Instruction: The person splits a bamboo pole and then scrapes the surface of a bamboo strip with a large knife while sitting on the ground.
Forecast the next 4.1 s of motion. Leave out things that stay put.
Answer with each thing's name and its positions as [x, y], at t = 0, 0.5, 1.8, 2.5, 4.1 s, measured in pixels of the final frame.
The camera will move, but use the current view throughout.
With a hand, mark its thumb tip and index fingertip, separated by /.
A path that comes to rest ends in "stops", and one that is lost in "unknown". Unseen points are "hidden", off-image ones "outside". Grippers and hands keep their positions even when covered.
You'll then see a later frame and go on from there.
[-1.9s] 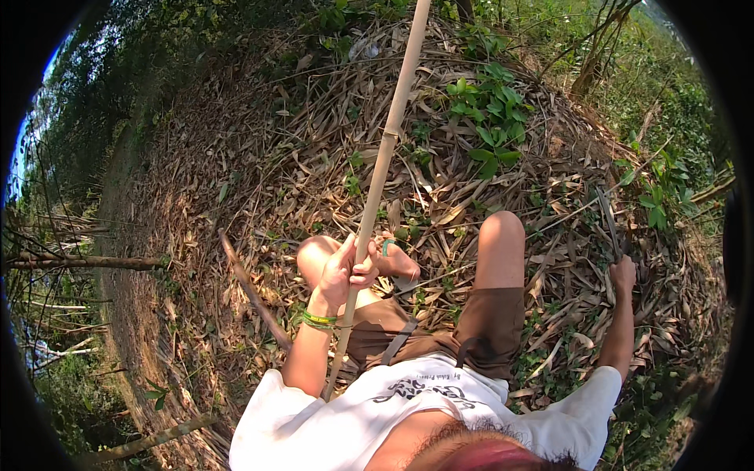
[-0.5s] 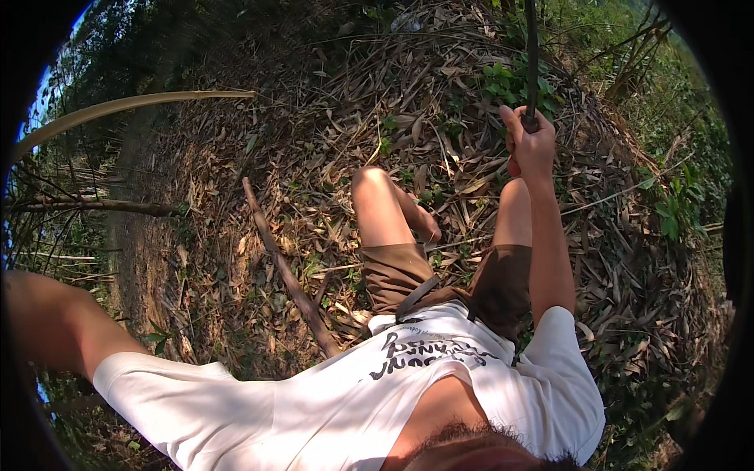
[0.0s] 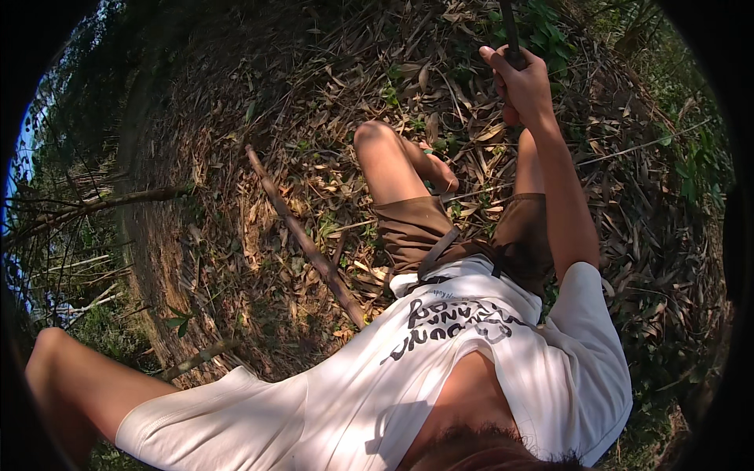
long pale bamboo strip: hidden hidden [435, 81] [441, 89] [349, 82]
large knife with wooden handle: [510, 29] [496, 25] [465, 51] [459, 60] [384, 37]
right hand: [484, 49]/[495, 68] [484, 73]/[495, 90] [443, 77]/[448, 82] [438, 95]/[446, 95] [380, 61]/[384, 63]

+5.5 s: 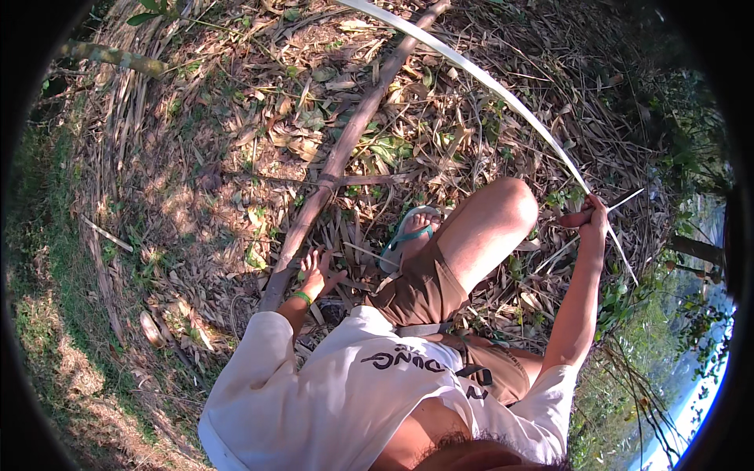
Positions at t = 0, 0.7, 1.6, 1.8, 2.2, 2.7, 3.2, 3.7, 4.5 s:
long pale bamboo strip: [536, 124] [559, 103] [571, 119] [566, 125] [548, 104] [507, 52] [565, 46] [591, 79] [578, 63]
large knife with wooden handle: [615, 206] [613, 159] [616, 172] [608, 173] [595, 150] [559, 166] [632, 143] [651, 188] [631, 161]
left hand: [344, 276]/[329, 251] [340, 276]/[333, 254] [383, 115]/[389, 106] [383, 113]/[382, 110] [375, 115]/[369, 113] [377, 109]/[371, 107] [385, 108]/[385, 104] [380, 114]/[383, 111] [389, 107]/[393, 103]
right hand: [590, 193]/[590, 195] [587, 148]/[587, 149] [594, 165]/[593, 165] [587, 163]/[585, 162] [576, 138]/[572, 138] [584, 159]/[582, 162] [596, 106]/[594, 113] [622, 138]/[619, 146] [619, 133]/[614, 140]

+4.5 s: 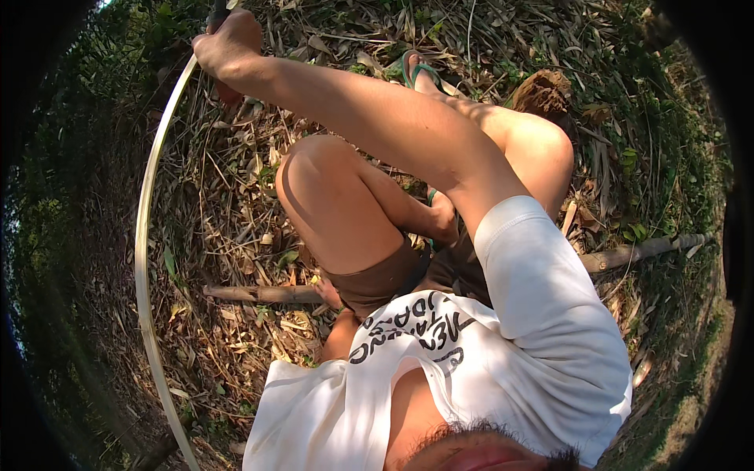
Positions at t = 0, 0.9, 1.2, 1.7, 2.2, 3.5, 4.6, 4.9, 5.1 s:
long pale bamboo strip: [161, 130] [287, 163] [307, 157] [284, 127] [328, 140] [403, 178] [398, 154] [391, 164] [384, 157]
large knife with wooden handle: [219, 14] [346, 65] [348, 82] [322, 60] [358, 86] [407, 150] [376, 162] [380, 158] [372, 154]
left hand: [339, 275]/[332, 273] [311, 288]/[315, 288] [339, 277]/[329, 266] [346, 293]/[335, 284] [330, 303]/[318, 295] [401, 193]/[415, 189] [394, 196]/[403, 200] [393, 196]/[401, 197] [386, 191]/[394, 190]
right hand: [201, 44]/[211, 43] [329, 105]/[338, 109] [331, 120]/[342, 124] [309, 100]/[321, 102] [344, 124]/[356, 131] [430, 170]/[452, 165] [408, 170]/[439, 167] [414, 166]/[442, 161] [407, 159]/[430, 148]

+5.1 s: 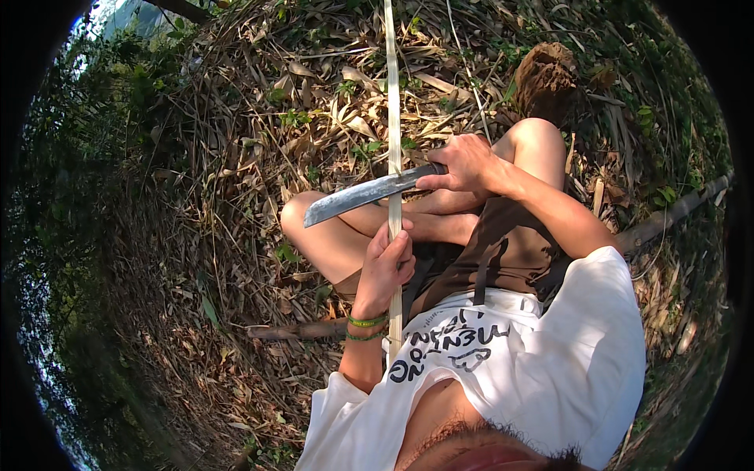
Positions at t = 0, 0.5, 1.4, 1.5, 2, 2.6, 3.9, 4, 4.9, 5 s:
long pale bamboo strip: [395, 194] [391, 197] [390, 184] [389, 187] [383, 190] [415, 184] [400, 174] [402, 171] [406, 160] [403, 164]
large knife with wooden handle: [383, 187] [384, 192] [401, 104] [404, 109] [398, 146] [396, 171] [376, 132] [379, 132] [403, 109] [389, 157]
left hand: [404, 231]/[413, 228] [400, 257]/[409, 255] [392, 313]/[400, 315] [390, 316]/[400, 318] [382, 215]/[403, 208] [417, 196]/[432, 197] [396, 188]/[401, 211] [395, 179]/[404, 203] [405, 179]/[409, 201] [405, 183]/[407, 204]
right hand: [420, 187]/[442, 165] [422, 188]/[453, 163] [427, 114]/[461, 110] [425, 120]/[457, 113] [420, 155]/[453, 143] [440, 159]/[473, 148] [392, 148]/[428, 138] [397, 144]/[431, 130] [430, 119]/[462, 124] [428, 155]/[458, 141]

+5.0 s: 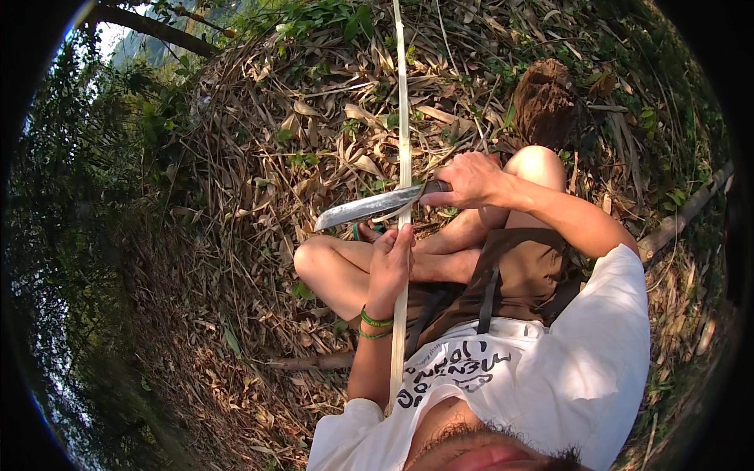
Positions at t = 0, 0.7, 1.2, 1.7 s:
long pale bamboo strip: [404, 206] [420, 204] [396, 234] [396, 221]
large knife with wooden handle: [391, 199] [417, 137] [395, 210] [388, 156]
left hand: [406, 225]/[410, 244] [421, 256]/[424, 278] [400, 250]/[406, 271] [402, 258]/[410, 275]
right hand: [427, 195]/[458, 176] [447, 145]/[481, 148] [428, 215]/[461, 186] [422, 164]/[458, 149]

